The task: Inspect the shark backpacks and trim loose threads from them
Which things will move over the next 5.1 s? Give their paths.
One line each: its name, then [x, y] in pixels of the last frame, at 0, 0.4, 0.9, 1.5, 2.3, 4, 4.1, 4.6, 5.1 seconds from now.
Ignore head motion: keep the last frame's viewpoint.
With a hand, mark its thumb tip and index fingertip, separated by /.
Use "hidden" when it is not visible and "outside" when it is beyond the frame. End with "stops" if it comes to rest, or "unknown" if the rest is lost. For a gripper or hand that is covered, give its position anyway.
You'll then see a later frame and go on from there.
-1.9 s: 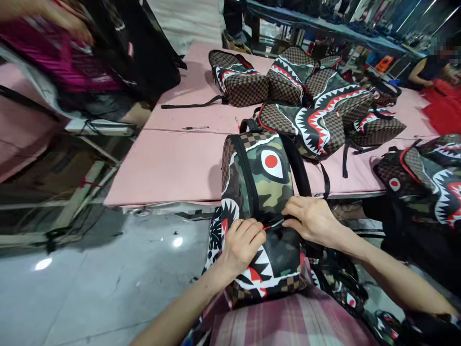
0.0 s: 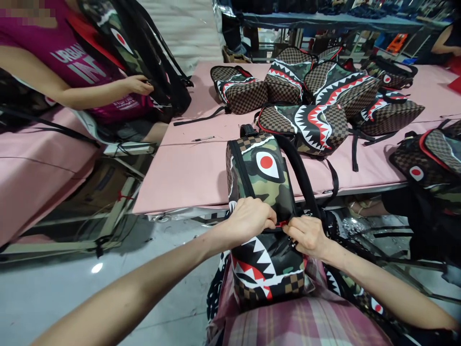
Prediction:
camo and checkered shark backpack: [264, 216] [263, 216] [261, 220] [260, 220] [265, 219] [265, 208] [268, 207] [263, 166] [260, 159]
small black thread snips: [290, 232] [291, 237] hidden hidden [287, 210] [294, 186] [299, 191] [317, 179] [345, 159]
left hand: [272, 221]/[270, 229] [259, 215]/[260, 218] [259, 213]/[259, 217] [259, 213]/[259, 218] [254, 220]/[254, 215] [245, 169]/[249, 171] [245, 168]/[250, 170] [257, 178]/[256, 163] [244, 131]/[241, 96]
right hand: [294, 229]/[285, 232] [293, 226]/[281, 226] [278, 214]/[283, 218] [275, 213]/[279, 217] [281, 218]/[280, 202] [287, 187]/[288, 175] [284, 189]/[287, 171] [301, 191]/[296, 171] [329, 152]/[315, 130]

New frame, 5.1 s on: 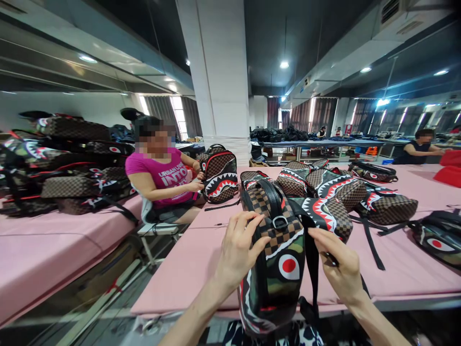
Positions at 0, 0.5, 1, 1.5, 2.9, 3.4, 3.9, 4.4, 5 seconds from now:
camo and checkered shark backpack: [272, 255] [268, 255] [267, 256] [266, 257] [279, 258] stops
small black thread snips: [328, 257] [312, 229] [295, 224] [296, 221] [313, 232] [315, 233] [317, 237] [308, 231] [312, 233]
left hand: [264, 235]/[264, 218] [266, 228]/[266, 231] [265, 218]/[266, 226] [228, 210]/[230, 213] [276, 203]/[278, 197] [289, 221]/[282, 223] [294, 216]/[285, 220] [293, 212]/[289, 220] [296, 216]/[291, 225]
right hand: [319, 250]/[305, 235] [302, 230]/[304, 212] [291, 220]/[286, 218] [293, 221]/[287, 219] [306, 233]/[304, 223] [308, 235]/[305, 226] [311, 240]/[306, 230] [310, 233]/[306, 228] [312, 236]/[309, 233]

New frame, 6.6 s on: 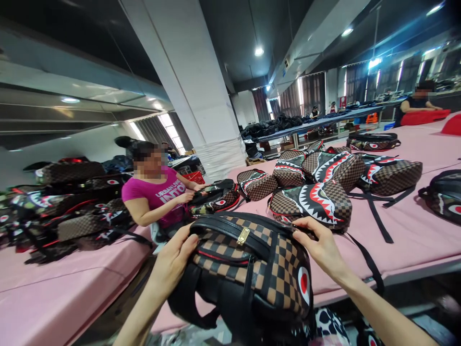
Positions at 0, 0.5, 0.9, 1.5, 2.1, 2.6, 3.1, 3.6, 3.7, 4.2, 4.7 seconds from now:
camo and checkered shark backpack: [243, 277] [243, 280] [244, 281] [244, 281] [242, 283] [243, 287] [245, 288] [245, 289] [245, 288] [245, 310] [244, 344]
small black thread snips: [297, 229] [299, 243] [300, 246] [302, 242] hidden hidden [300, 248] [297, 247] [303, 247] [300, 277] [307, 307]
left hand: [197, 233]/[203, 226] [198, 239]/[203, 229] [195, 238]/[202, 231] [196, 240]/[202, 232] [197, 242]/[202, 231] [197, 246]/[203, 232] [197, 247]/[201, 233] [196, 248]/[200, 238] [196, 248]/[200, 238] [188, 274]/[194, 254] [181, 305]/[189, 276]
right hand: [296, 232]/[293, 229] [300, 245]/[296, 241] [302, 246]/[298, 245] [304, 244]/[301, 242] [313, 256]/[301, 249] [313, 259]/[303, 251] [313, 254]/[308, 248] [309, 250]/[304, 248] [309, 250]/[307, 247] [326, 304]/[309, 288] [337, 343]/[317, 322]

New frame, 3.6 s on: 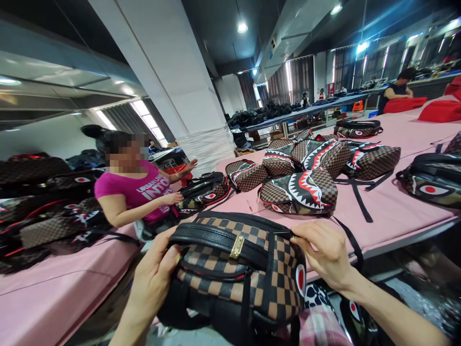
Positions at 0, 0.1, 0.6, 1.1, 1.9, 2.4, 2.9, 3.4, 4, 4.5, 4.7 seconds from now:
camo and checkered shark backpack: [234, 279] [234, 278] [234, 299] [233, 331] [236, 334] [236, 334] [239, 340] [223, 333] [219, 257] [226, 252] [226, 253]
small black thread snips: [285, 234] [292, 233] [288, 262] [294, 289] [299, 290] [298, 290] [337, 309] [299, 260] [266, 208] [247, 177] [246, 178]
left hand: [178, 243]/[185, 232] [179, 243]/[184, 233] [172, 271]/[179, 249] [165, 303]/[173, 273] [167, 303]/[173, 273] [167, 303]/[172, 273] outside/[170, 307] [119, 345]/[137, 302] [197, 225]/[186, 207] [236, 227]/[226, 203] [240, 225]/[229, 198]
right hand: [297, 236]/[292, 234] [297, 236]/[295, 233] [313, 285]/[297, 272] [322, 319]/[304, 301] [327, 318]/[309, 304] [334, 314]/[312, 304] [308, 288]/[320, 289] [273, 233]/[281, 227] [228, 206]/[214, 206] [236, 186]/[240, 184] [231, 189]/[237, 188]

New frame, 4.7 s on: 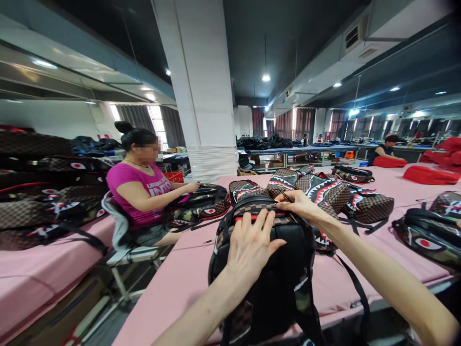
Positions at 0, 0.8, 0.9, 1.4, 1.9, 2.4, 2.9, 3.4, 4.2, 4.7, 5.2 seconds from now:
camo and checkered shark backpack: [265, 267] [267, 283] [268, 284] [269, 281] [268, 277] [264, 264] [271, 275] [273, 280] [274, 287] [282, 297] [285, 292]
small black thread snips: [287, 198] [288, 211] [290, 209] [293, 207] [305, 207] [307, 240] [342, 266] [315, 223] [281, 211] hidden hidden
left hand: [279, 240]/[272, 213] [289, 260]/[279, 235] [291, 262]/[279, 232] [298, 255]/[275, 239] [280, 233]/[274, 222] [287, 239]/[278, 234] [312, 270]/[298, 270] [298, 275]/[301, 251] [303, 272]/[295, 247] [307, 299]/[289, 291] [271, 224]/[267, 237]
right hand: [275, 205]/[274, 206] [281, 216]/[276, 207] [279, 216]/[276, 205] [281, 213]/[279, 207] [293, 213]/[288, 210] [306, 242]/[306, 242] [339, 267]/[333, 264] [305, 223]/[308, 236] [271, 221]/[272, 224] stops

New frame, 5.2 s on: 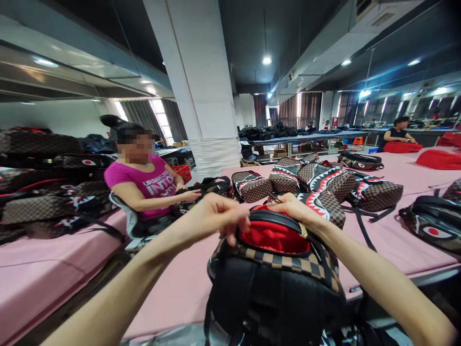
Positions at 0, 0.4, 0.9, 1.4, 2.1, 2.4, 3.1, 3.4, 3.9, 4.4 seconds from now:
camo and checkered shark backpack: [274, 281] [275, 276] [275, 276] [277, 286] [266, 284] [267, 287] [290, 320] [280, 304] [280, 298] [280, 298]
small black thread snips: hidden hidden [289, 202] [285, 207] [324, 287] [332, 279] [358, 248] [303, 282] [307, 281] [307, 281]
left hand: [256, 215]/[255, 228] [262, 213]/[247, 221] [262, 210]/[255, 221] unknown
right hand: [264, 210]/[268, 213] [265, 209]/[276, 210] [278, 207]/[283, 214] [276, 213]/[280, 219] [309, 281]/[317, 288] [314, 278]/[324, 287] [329, 249]/[323, 244] [292, 276]/[300, 282] [296, 282]/[303, 289] [298, 283]/[301, 287]

